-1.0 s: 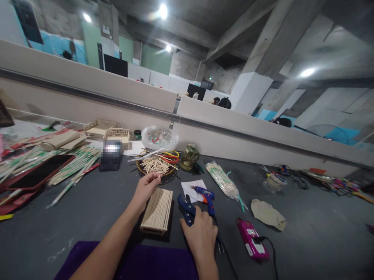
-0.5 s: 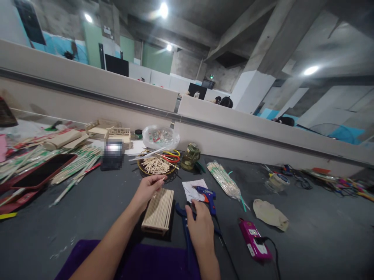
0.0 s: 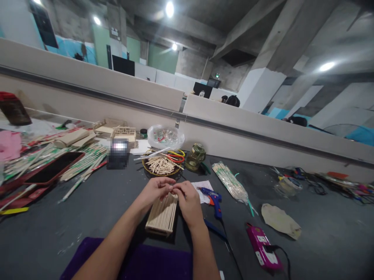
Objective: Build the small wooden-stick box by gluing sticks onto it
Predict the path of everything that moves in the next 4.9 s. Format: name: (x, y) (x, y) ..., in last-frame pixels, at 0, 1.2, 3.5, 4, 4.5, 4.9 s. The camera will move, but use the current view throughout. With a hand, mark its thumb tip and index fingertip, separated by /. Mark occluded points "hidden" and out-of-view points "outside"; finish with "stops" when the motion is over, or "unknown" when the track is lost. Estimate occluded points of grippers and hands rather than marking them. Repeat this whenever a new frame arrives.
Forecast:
short wooden stick: (172, 187) (179, 188) (156, 173) (156, 173) (155, 170) (154, 168)
left hand: (176, 187)/(176, 183) (178, 190)/(181, 191) (160, 174)/(160, 173) (160, 175)/(160, 173) (159, 171)/(159, 170) (157, 169)/(157, 169)
right hand: (178, 188)/(172, 189) (191, 187)/(189, 184) unknown

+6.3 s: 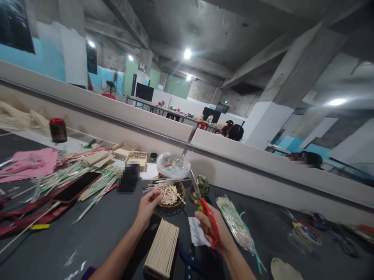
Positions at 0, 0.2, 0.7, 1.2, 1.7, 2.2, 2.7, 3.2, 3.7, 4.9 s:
short wooden stick: (160, 191) (166, 181) (168, 164) (172, 161) (171, 160) (172, 161) (161, 162) (160, 183) (171, 219) (169, 231)
red-handled scissors: (204, 204) (190, 196) (179, 178) (179, 173) (179, 173) (179, 173) (175, 188) (170, 192) (175, 197) (175, 197)
left hand: (164, 195)/(163, 194) (168, 185)/(166, 183) (172, 167)/(171, 168) (173, 163)/(172, 163) (173, 162)/(172, 162) (173, 163)/(172, 162) (163, 164)/(163, 161) (163, 187)/(160, 182) (173, 216)/(171, 211) (165, 227)/(165, 228)
right hand: (200, 214)/(198, 204) (186, 203)/(184, 191) (178, 180)/(179, 177) (177, 173)/(179, 176) (179, 174)/(178, 173) (180, 174)/(178, 175) (177, 189)/(176, 184) (174, 192)/(172, 185) (176, 221)/(172, 221) (178, 233)/(174, 235)

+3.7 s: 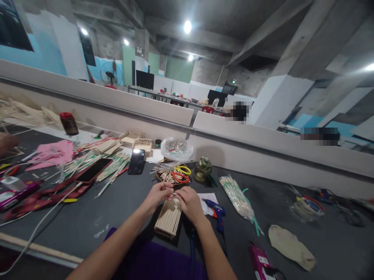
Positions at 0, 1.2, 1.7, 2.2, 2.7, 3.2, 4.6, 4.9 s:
short wooden stick: (174, 193) (173, 203) (176, 203) (175, 214) (168, 217) (171, 216) (171, 217) (170, 220)
wooden-stick box: (169, 219) (169, 219) (167, 222) (161, 211) (159, 204) stops
left hand: (175, 190)/(174, 187) (170, 200)/(170, 201) (171, 198)/(172, 201) (176, 203)/(179, 202) (169, 217)/(170, 217) (169, 220)/(172, 220) stops
right hand: (178, 194)/(175, 195) (181, 205)/(178, 206) (181, 207)/(178, 208) (173, 214)/(174, 217) (172, 212)/(174, 217) (170, 212)/(174, 215) (173, 212)/(175, 213) (188, 220)/(188, 219)

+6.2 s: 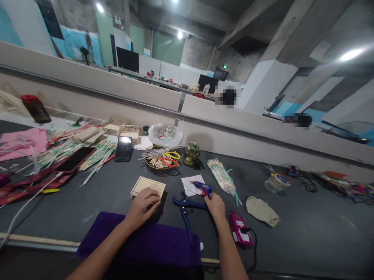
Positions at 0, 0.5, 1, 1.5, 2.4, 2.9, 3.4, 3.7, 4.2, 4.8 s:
blue hot glue gun: (205, 189) (217, 189) (189, 193) (184, 191) (182, 191) stops
right hand: (208, 197)/(209, 199) (215, 197)/(215, 196) (184, 205)/(185, 198) (180, 202)/(181, 195) (179, 201)/(180, 194) unknown

